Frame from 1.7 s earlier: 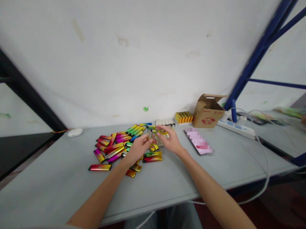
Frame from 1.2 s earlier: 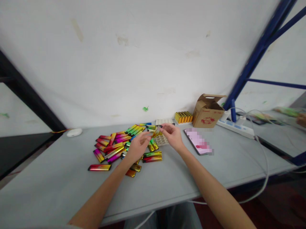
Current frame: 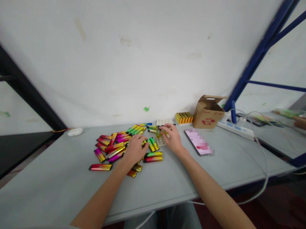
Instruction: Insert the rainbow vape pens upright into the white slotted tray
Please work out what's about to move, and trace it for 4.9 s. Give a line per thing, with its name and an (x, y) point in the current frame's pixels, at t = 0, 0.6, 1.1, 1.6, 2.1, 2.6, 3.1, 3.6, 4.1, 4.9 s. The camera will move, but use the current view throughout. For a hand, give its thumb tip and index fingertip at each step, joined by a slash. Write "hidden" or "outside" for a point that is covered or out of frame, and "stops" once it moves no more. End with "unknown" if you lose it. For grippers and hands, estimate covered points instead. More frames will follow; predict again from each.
green-gold vape pen: hidden hidden (144, 144) (143, 138) (146, 131) (157, 137) (177, 126) (164, 132) (154, 139) (147, 145)
left hand: (147, 142)/(147, 141) (149, 145)/(147, 140) (147, 146)/(147, 145) (147, 139)/(147, 137) (144, 131)/(142, 129) (155, 143)/(154, 143) (149, 134)/(148, 138) (141, 134)/(142, 136) (135, 134)/(136, 135) (136, 139)/(135, 138)
right hand: (163, 132)/(159, 128) (163, 135)/(160, 126) (162, 135)/(160, 127) (162, 135)/(158, 133) (152, 140)/(151, 134) (160, 130)/(161, 130) (181, 118)/(179, 122) (164, 126)/(161, 129) (154, 137)/(152, 133) (153, 139)/(151, 138)

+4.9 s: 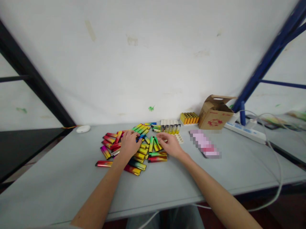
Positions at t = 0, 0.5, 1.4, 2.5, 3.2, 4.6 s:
silver-gold vape pen: (115, 152) (115, 152) (115, 152) hidden hidden (150, 134)
red-gold vape pen: (158, 159) (158, 159) (155, 159) (156, 145) (151, 137) hidden
green-gold vape pen: (158, 155) (158, 155) (157, 154) (159, 142) (156, 138) hidden
left hand: (141, 138)/(139, 136) (140, 134)/(141, 135) (147, 146)/(148, 143) (129, 139)/(130, 140) (131, 141)/(127, 143) (154, 142)/(152, 136)
right hand: (158, 139)/(155, 137) (156, 146)/(154, 144) (155, 164)/(156, 155) (152, 149)/(154, 145) (146, 139)/(151, 140) (153, 131)/(153, 133)

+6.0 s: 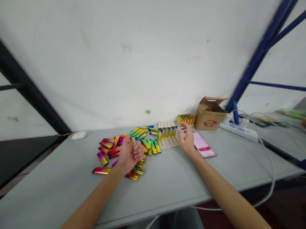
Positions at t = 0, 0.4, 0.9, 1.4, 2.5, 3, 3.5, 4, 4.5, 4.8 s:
white slotted tray: (169, 141) (169, 141) (169, 141) (169, 141) (169, 141) (169, 141) (169, 141) (167, 142) (170, 146) (171, 148)
silver-gold vape pen: (134, 144) (139, 136) (143, 140) (145, 143) (158, 142) (165, 132) (164, 135) (164, 135) hidden hidden
left hand: (132, 134)/(133, 149) (136, 127)/(139, 139) (143, 132)/(144, 145) (145, 133)/(146, 146) (164, 144)/(164, 146) (159, 144)/(160, 142) (166, 158)/(167, 149) (164, 161)/(167, 150) (166, 161)/(168, 163) (163, 157)/(165, 156)
right hand: (178, 130)/(180, 122) (173, 131)/(173, 126) (173, 131)/(172, 126) (173, 131)/(172, 127) (162, 141)/(159, 137) (172, 130)/(172, 127) (168, 134)/(167, 130) (174, 129)/(173, 123) unknown

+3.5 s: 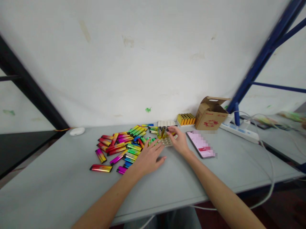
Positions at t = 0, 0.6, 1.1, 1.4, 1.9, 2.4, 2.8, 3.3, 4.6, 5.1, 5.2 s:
white slotted tray: (167, 141) (168, 141) (170, 145) (171, 147) (171, 149) (170, 151) (170, 151) (170, 151) (169, 145) (168, 146) (167, 145)
silver-gold vape pen: (153, 132) (153, 132) (153, 132) (153, 132) (153, 132) (153, 132) (158, 133) (167, 132) (176, 123) (170, 132) (170, 134)
left hand: (165, 157)/(166, 148) (164, 160)/(167, 149) (166, 161)/(167, 162) (162, 156)/(164, 155) (159, 157)/(160, 156) (158, 158)/(159, 158) (159, 158)/(159, 158) (158, 158)/(161, 157) (159, 151)/(161, 149) stops
right hand: (168, 133)/(167, 129) (175, 128)/(174, 122) unknown

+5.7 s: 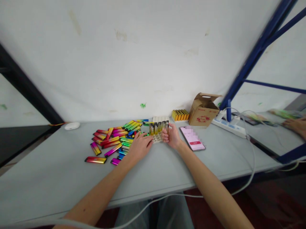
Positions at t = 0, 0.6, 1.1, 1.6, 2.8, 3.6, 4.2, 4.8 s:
left hand: (152, 141)/(154, 142) (149, 141)/(150, 143) (150, 142)/(150, 143) (152, 145)/(154, 141) (153, 147)/(154, 138) (146, 135)/(147, 133) (148, 124)/(149, 124) (147, 126)/(149, 126)
right hand: (167, 122)/(167, 132) (166, 125)/(167, 131) (165, 126)/(165, 131) (167, 124)/(162, 128) (162, 129)/(162, 124) (169, 126)/(169, 119) (164, 129)/(167, 120) (164, 129)/(165, 121)

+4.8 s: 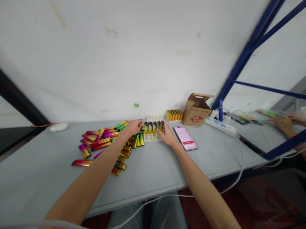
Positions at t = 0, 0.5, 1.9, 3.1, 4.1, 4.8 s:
silver-gold vape pen: (142, 124) (130, 122) (155, 133) (159, 128) (165, 124) (160, 128)
left hand: (141, 126)/(142, 126) (133, 122)/(134, 116) (130, 130)/(134, 126) (135, 134)/(138, 134) (135, 134)/(138, 135) (138, 139)/(136, 136)
right hand: (158, 130)/(159, 121) (158, 130)/(162, 119) (152, 126)/(150, 129) (159, 126)/(159, 132) (168, 118)/(163, 121) (161, 126)/(161, 123)

